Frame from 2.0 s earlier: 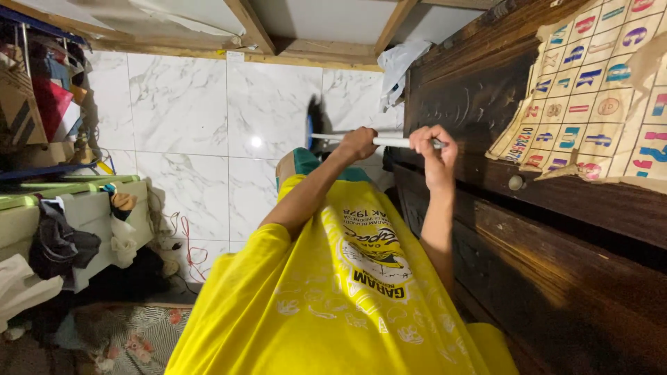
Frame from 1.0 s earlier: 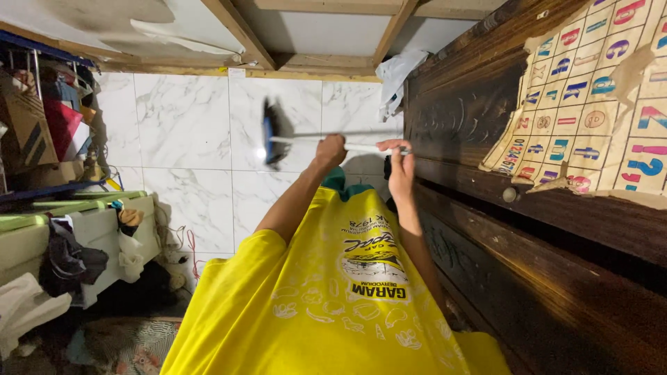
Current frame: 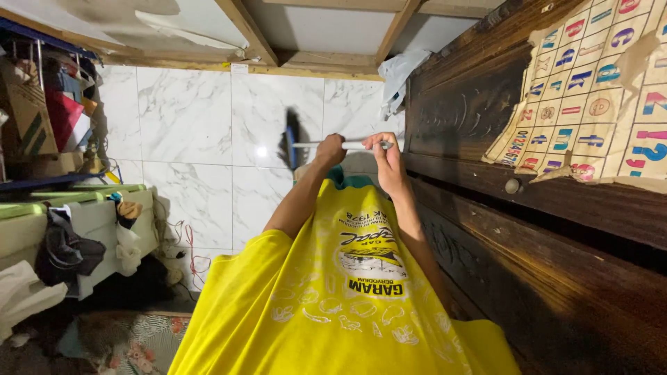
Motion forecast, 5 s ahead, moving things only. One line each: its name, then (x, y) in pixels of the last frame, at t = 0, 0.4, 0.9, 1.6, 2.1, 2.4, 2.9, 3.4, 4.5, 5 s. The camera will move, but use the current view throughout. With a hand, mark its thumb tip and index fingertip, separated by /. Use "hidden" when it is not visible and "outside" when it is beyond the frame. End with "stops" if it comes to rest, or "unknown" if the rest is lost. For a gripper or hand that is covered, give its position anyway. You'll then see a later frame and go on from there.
broom with white handle and blue head: (313, 145) (304, 142) (315, 141) (301, 148) (272, 153) (314, 141) (286, 153) (300, 138) (308, 152) (346, 121)
left hand: (345, 149)/(343, 147) (346, 141)/(341, 141) (345, 146)/(346, 143) (334, 151)/(334, 148) (316, 151)/(313, 149) (345, 148)/(344, 145) (328, 156)/(323, 151) (344, 139)/(340, 138) (341, 161)/(340, 157) (301, 148)/(290, 131)
right hand: (376, 144)/(373, 144) (393, 133)/(387, 135) (370, 145)/(368, 146) (354, 149)/(355, 151) (363, 131)/(357, 137) (360, 147)/(359, 147) (380, 139)/(371, 142) (400, 125)/(389, 129) (379, 156)/(380, 157) (350, 125)/(360, 122)

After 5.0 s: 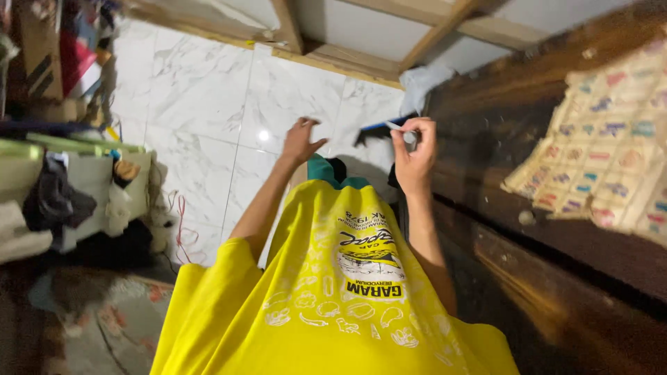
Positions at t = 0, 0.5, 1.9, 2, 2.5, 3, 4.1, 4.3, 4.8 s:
broom with white handle and blue head: (392, 125) (346, 136) (251, 182) (250, 190) (210, 217) (179, 295) (191, 258) (200, 274) (213, 315)
left hand: (327, 141)/(318, 122) (245, 171)/(242, 164) (227, 241)/(233, 240) (229, 249)/(231, 249) (220, 279)/(227, 281) (204, 364)/(213, 363) (221, 317)/(229, 315) (232, 323)/(240, 320) (254, 366)/(263, 360)
right hand: (394, 130)/(407, 129) (339, 127)/(343, 126) (257, 202)/(251, 195) (256, 213)/(250, 207) (235, 235)/(228, 231) (219, 303)/(212, 304) (228, 256)/(222, 254) (233, 259)/(229, 259) (249, 295)/(246, 294)

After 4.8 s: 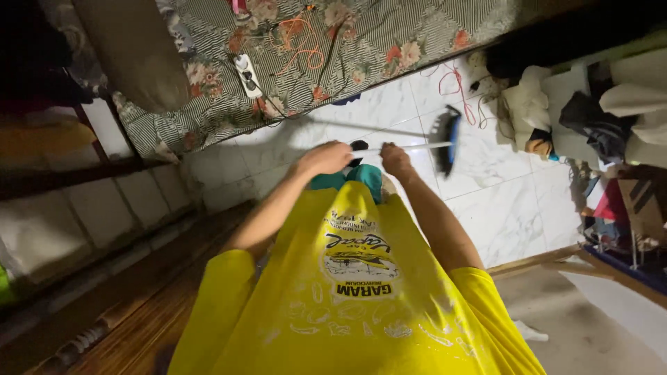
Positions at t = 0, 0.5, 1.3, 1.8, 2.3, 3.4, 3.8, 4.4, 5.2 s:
broom with white handle and blue head: (414, 147) (373, 140) (351, 135) (385, 126) (377, 154) (365, 203) (345, 251) (336, 284) (347, 318)
left hand: (350, 158)/(343, 161) (311, 166)/(311, 168) (288, 183)/(283, 188) (337, 178)/(332, 178) (345, 226)/(345, 230) (369, 268)/(363, 267) (353, 329)/(358, 328) (370, 344)/(380, 345) (398, 361)/(404, 355)
right hand: (382, 153)/(384, 148) (349, 155)/(345, 146) (325, 161)/(324, 158) (370, 149)/(370, 143) (367, 183)/(365, 176) (372, 212)/(368, 206) (359, 270)/(353, 263) (360, 288)/(357, 283) (375, 314)/(371, 310)

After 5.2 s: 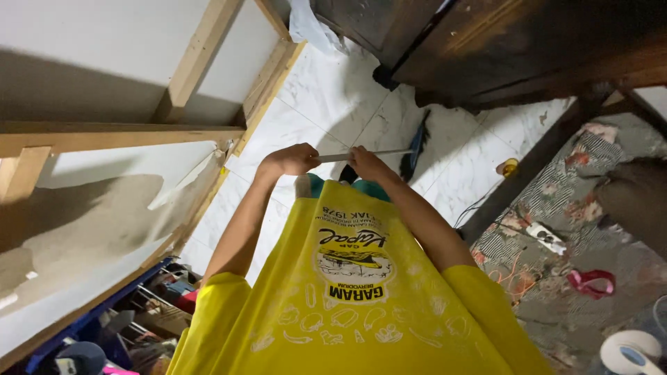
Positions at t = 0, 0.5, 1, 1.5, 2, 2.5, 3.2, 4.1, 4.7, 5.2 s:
broom with white handle and blue head: (386, 152) (397, 156) (388, 154) (333, 153) (343, 147) (359, 161) (335, 202) (299, 253) (309, 213) (320, 217)
left hand: (319, 162)/(314, 167) (340, 175)/(334, 179) (338, 172)/(330, 174) (278, 191)/(278, 194) (294, 186)/(293, 188) (332, 209)/(329, 210) (294, 278)/(297, 267) (335, 220)/(332, 213) (341, 187)/(340, 185) (358, 191)/(353, 189)
right hand: (349, 161)/(352, 157) (366, 167)/(370, 163) (361, 163)/(365, 158) (311, 173)/(314, 161) (324, 166)/(326, 154) (347, 182)/(345, 171) (341, 185)/(339, 182) (324, 219)/(326, 222) (333, 200)/(340, 203) (355, 193)/(367, 200)

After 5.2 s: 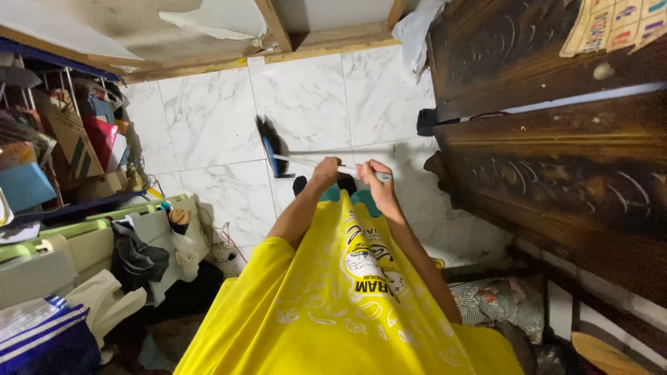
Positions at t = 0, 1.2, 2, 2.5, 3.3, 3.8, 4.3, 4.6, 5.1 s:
broom with white handle and blue head: (308, 161) (348, 152) (312, 146) (266, 165) (272, 163) (261, 178) (278, 156) (277, 166) (294, 147)
left hand: (346, 175)/(343, 170) (379, 170)/(379, 167) (355, 157)/(355, 153) (306, 168)/(305, 160) (304, 176)/(304, 167) (299, 183)/(298, 181) (323, 163)/(320, 156) (319, 169)/(317, 166) (337, 160)/(333, 156)
right hand: (365, 164)/(366, 178) (397, 180)/(397, 184) (348, 163)/(350, 168) (290, 176)/(293, 176) (287, 193)/(291, 191) (303, 183)/(303, 188) (321, 164)/(325, 173) (328, 163)/(332, 178) (349, 155)/(350, 171)

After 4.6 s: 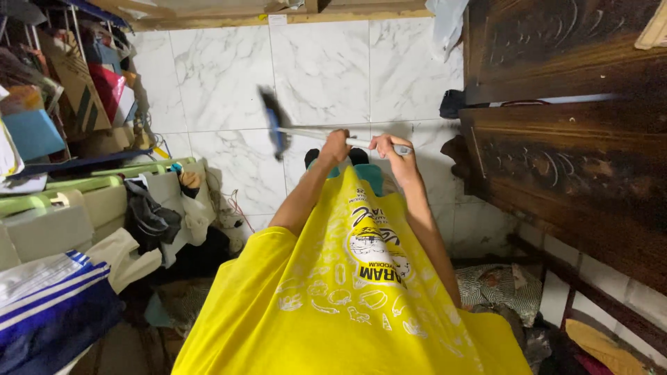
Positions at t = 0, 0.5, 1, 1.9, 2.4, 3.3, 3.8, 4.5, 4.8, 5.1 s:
broom with white handle and blue head: (316, 135) (339, 117) (388, 125) (397, 125) (398, 136) (417, 127) (323, 123) (322, 102) (341, 111) (356, 101)
left hand: (352, 143)/(349, 139) (375, 135)/(370, 131) (411, 138)/(410, 134) (419, 134)/(417, 130) (407, 146)/(406, 137) (434, 139)/(430, 131) (360, 137)/(354, 132) (367, 115)/(352, 117) (368, 128)/(360, 122) (396, 125)/(388, 118)
right hand: (381, 138)/(383, 154) (407, 132)/(405, 148) (438, 147)/(438, 154) (470, 142)/(464, 159) (439, 160)/(439, 162) (464, 142)/(461, 145) (411, 135)/(410, 150) (410, 112)/(403, 119) (380, 124)/(379, 131) (427, 114)/(422, 130)

